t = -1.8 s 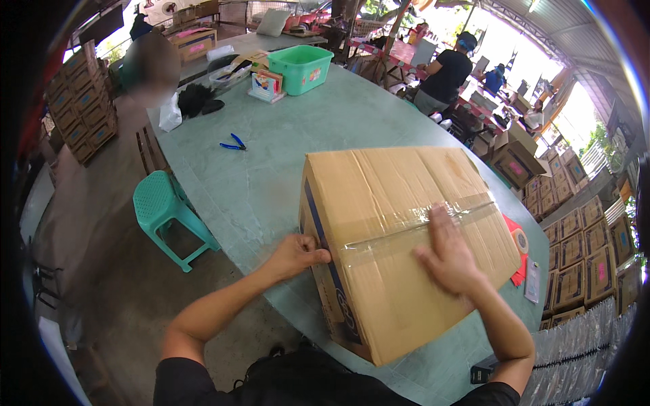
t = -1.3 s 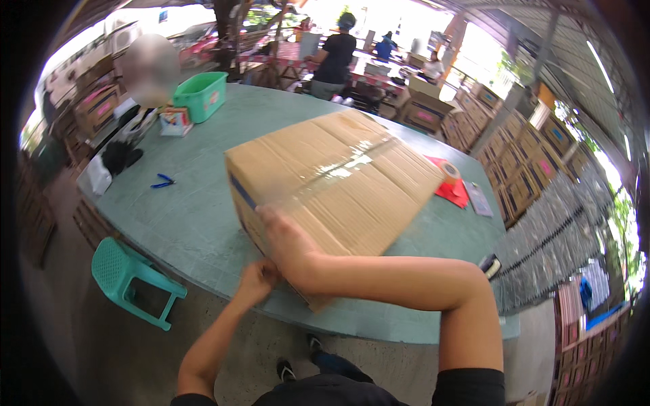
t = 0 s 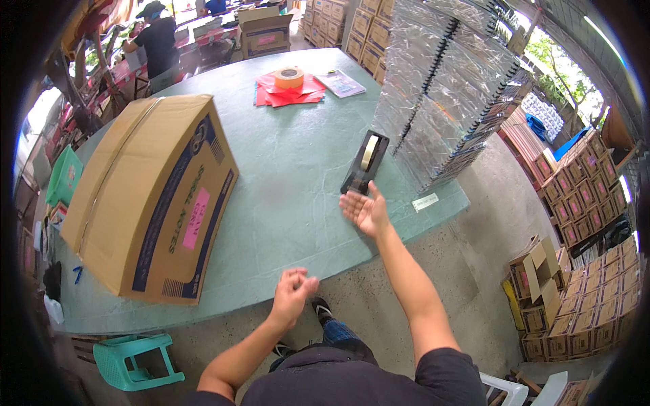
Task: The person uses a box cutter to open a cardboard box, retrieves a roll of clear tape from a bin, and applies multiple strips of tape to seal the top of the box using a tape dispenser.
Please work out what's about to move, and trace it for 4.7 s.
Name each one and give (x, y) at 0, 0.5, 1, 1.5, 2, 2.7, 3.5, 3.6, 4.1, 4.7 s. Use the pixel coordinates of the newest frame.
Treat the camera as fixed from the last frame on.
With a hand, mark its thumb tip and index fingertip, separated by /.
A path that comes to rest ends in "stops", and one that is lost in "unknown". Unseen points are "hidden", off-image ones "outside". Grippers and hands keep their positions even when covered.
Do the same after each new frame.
cardboard box of spiral notebooks: (152, 198) (152, 198) (152, 198) (152, 198) (152, 198) (152, 198) (131, 211) (134, 211) (126, 208) (139, 201)
strip of clear tape: (333, 239) (311, 290) (319, 287) (286, 282) (160, 233) (141, 182) (126, 200) (125, 198) (124, 191) (133, 186)
left hand: (315, 282)/(311, 291) (278, 376)/(275, 378) (271, 374)/(269, 374) (234, 364)/(239, 367) (117, 349)/(122, 352) (83, 282)/(87, 289) (109, 270)/(114, 281) (120, 274)/(123, 288) (94, 281)/(85, 276) (149, 325)/(145, 321)
right hand: (372, 182)/(347, 194) (364, 168)/(354, 181) (363, 192)/(366, 195) (349, 158)/(347, 153) (239, 61)/(244, 63) (183, 91)/(189, 93) (116, 215)/(110, 183) (109, 241)/(98, 210) (104, 224)/(106, 185) (108, 203)/(118, 170)

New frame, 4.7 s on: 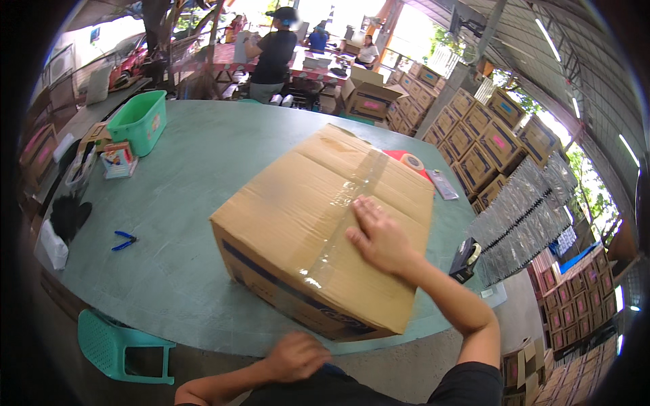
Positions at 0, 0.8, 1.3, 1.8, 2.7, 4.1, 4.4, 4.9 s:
strip of clear tape: (343, 218) (311, 184) (311, 184) (311, 184) (311, 184) hidden hidden hidden
strip of clear tape: hidden (463, 266) (466, 265) (461, 299) (426, 355) (336, 212) (328, 211) (334, 223)
left hand: (325, 360)/(323, 356) (463, 263)/(456, 262) (469, 265)/(463, 268) (451, 329)/(446, 335) outside (296, 314)/(296, 324) (287, 301)/(286, 311) (295, 299)/(296, 307)
right hand: (351, 231)/(360, 202) (460, 287)/(452, 290) (476, 274)/(454, 279) (476, 267)/(452, 275) (462, 267)/(457, 272) (380, 134)/(381, 132) (365, 152)/(365, 150) (364, 161)/(376, 144)

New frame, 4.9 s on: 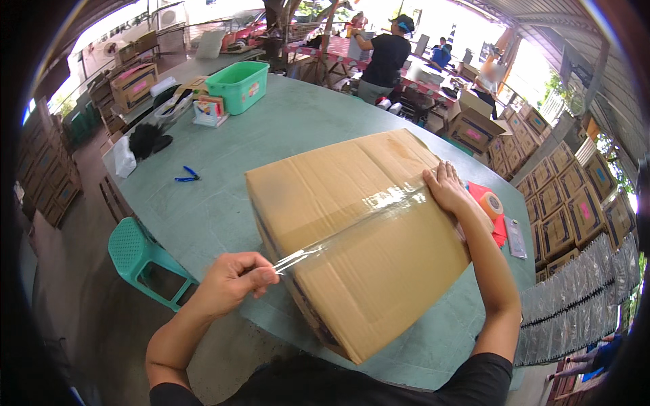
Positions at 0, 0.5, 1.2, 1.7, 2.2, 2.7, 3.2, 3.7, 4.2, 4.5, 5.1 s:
cardboard box of spiral notebooks: (361, 233) (350, 233) (362, 227) (370, 234) (370, 233) (393, 259) (393, 262) (370, 284) (364, 287) (389, 267) (415, 188)
strip of clear tape: (361, 222) (355, 219) (351, 210) (370, 228) (376, 217) (416, 242) (430, 238) (394, 273) (391, 276) (425, 194) hidden
left hand: (272, 271)/(272, 280) (280, 276)/(284, 285) (283, 283)/(298, 249) (381, 218)/(405, 198) (348, 124)/(370, 134) (318, 222)/(337, 194) (298, 148)/(320, 154) (207, 301)/(226, 271) (201, 314)/(222, 236) (279, 146)/(308, 142) (353, 79)/(371, 95)
right hand: (425, 173)/(445, 161) (304, 290)/(324, 232) (250, 321)/(255, 308) (328, 345)/(381, 349) (338, 355)/(387, 345) (477, 351)/(477, 332) (502, 302)/(501, 290) (475, 352)/(475, 330) (433, 404)/(480, 364) (512, 301)/(544, 258) (527, 186)/(501, 174)

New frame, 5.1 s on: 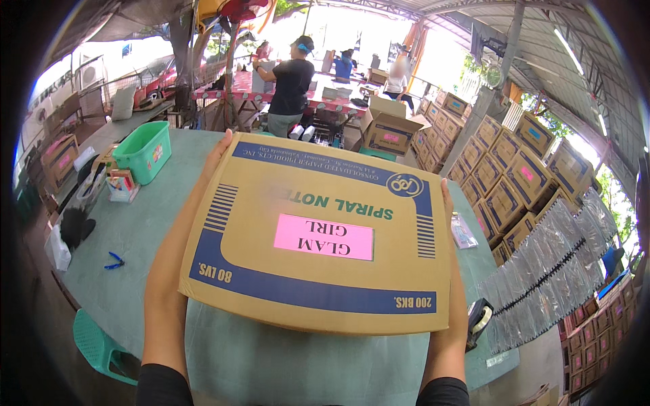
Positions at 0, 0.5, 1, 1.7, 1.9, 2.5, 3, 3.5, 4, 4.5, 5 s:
cardboard box of spiral notebooks: (320, 235) (317, 217) (300, 315) outside outside (281, 317) (304, 269) (289, 290) (282, 305) (215, 332) (226, 360)
blue-handled cutting pliers: (116, 262) (116, 262) (116, 262) (116, 262) (116, 262) (116, 262) (116, 262) (116, 262) (117, 264) (123, 304) outside
left hand: (228, 132)/(249, 144) (206, 179)/(230, 183) (135, 285)/(165, 270) outside/(118, 364) outside/(113, 376) (166, 229)/(154, 188) (251, 334)/(242, 302) (207, 257)/(207, 227) (122, 272)/(118, 253) (127, 308)/(137, 301) (197, 402)/(193, 389)
right hand: (455, 190)/(421, 186) (444, 260)/(418, 252) (464, 367)/(444, 338) outside outside (468, 244)/(447, 233) (434, 238)/(425, 236) (439, 325)/(426, 314) outside outside (252, 400)/(262, 395)

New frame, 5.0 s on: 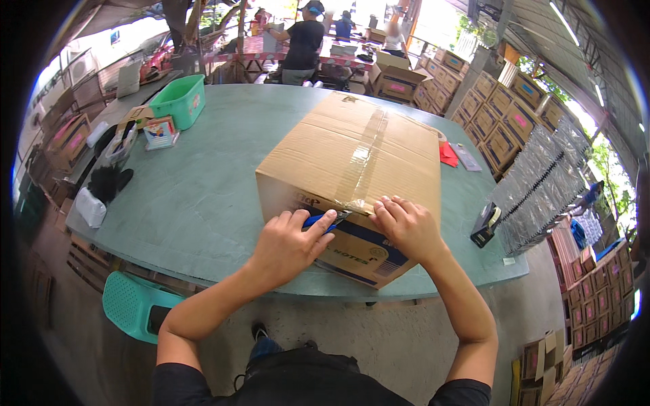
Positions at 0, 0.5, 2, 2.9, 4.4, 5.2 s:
cardboard box of spiral notebooks: (355, 183) (356, 181) (352, 177) (353, 160) (355, 167) (364, 147)
blue-handled cutting pliers: (323, 220) (316, 219) (326, 165) (217, 67) (386, 100) (394, 57)
left hand: (326, 238)/(332, 213) (320, 234)/(321, 212) (321, 177)/(326, 152) (238, 76)/(230, 69) (391, 123)/(392, 108) (388, 68)/(397, 60)
right hand: (374, 218)/(383, 208) (355, 203)/(351, 195) (364, 194)/(367, 191) (255, 85)/(270, 72) (493, 208)/(487, 219) (447, 232)/(454, 228)

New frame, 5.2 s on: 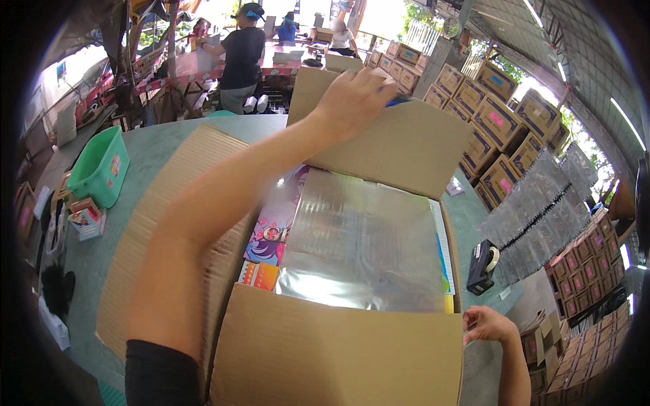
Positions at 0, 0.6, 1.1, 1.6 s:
cardboard box of spiral notebooks: (345, 264) (343, 306) outside (355, 345)
blue-handled cutting pliers: (394, 100) (138, 147) hidden hidden
left hand: (372, 110)/(389, 97) (144, 157)/(136, 131) (124, 324)/(109, 314) (295, 349)/(244, 293)
right hand: (459, 346)/(465, 331) (440, 327)/(445, 312) outside outside

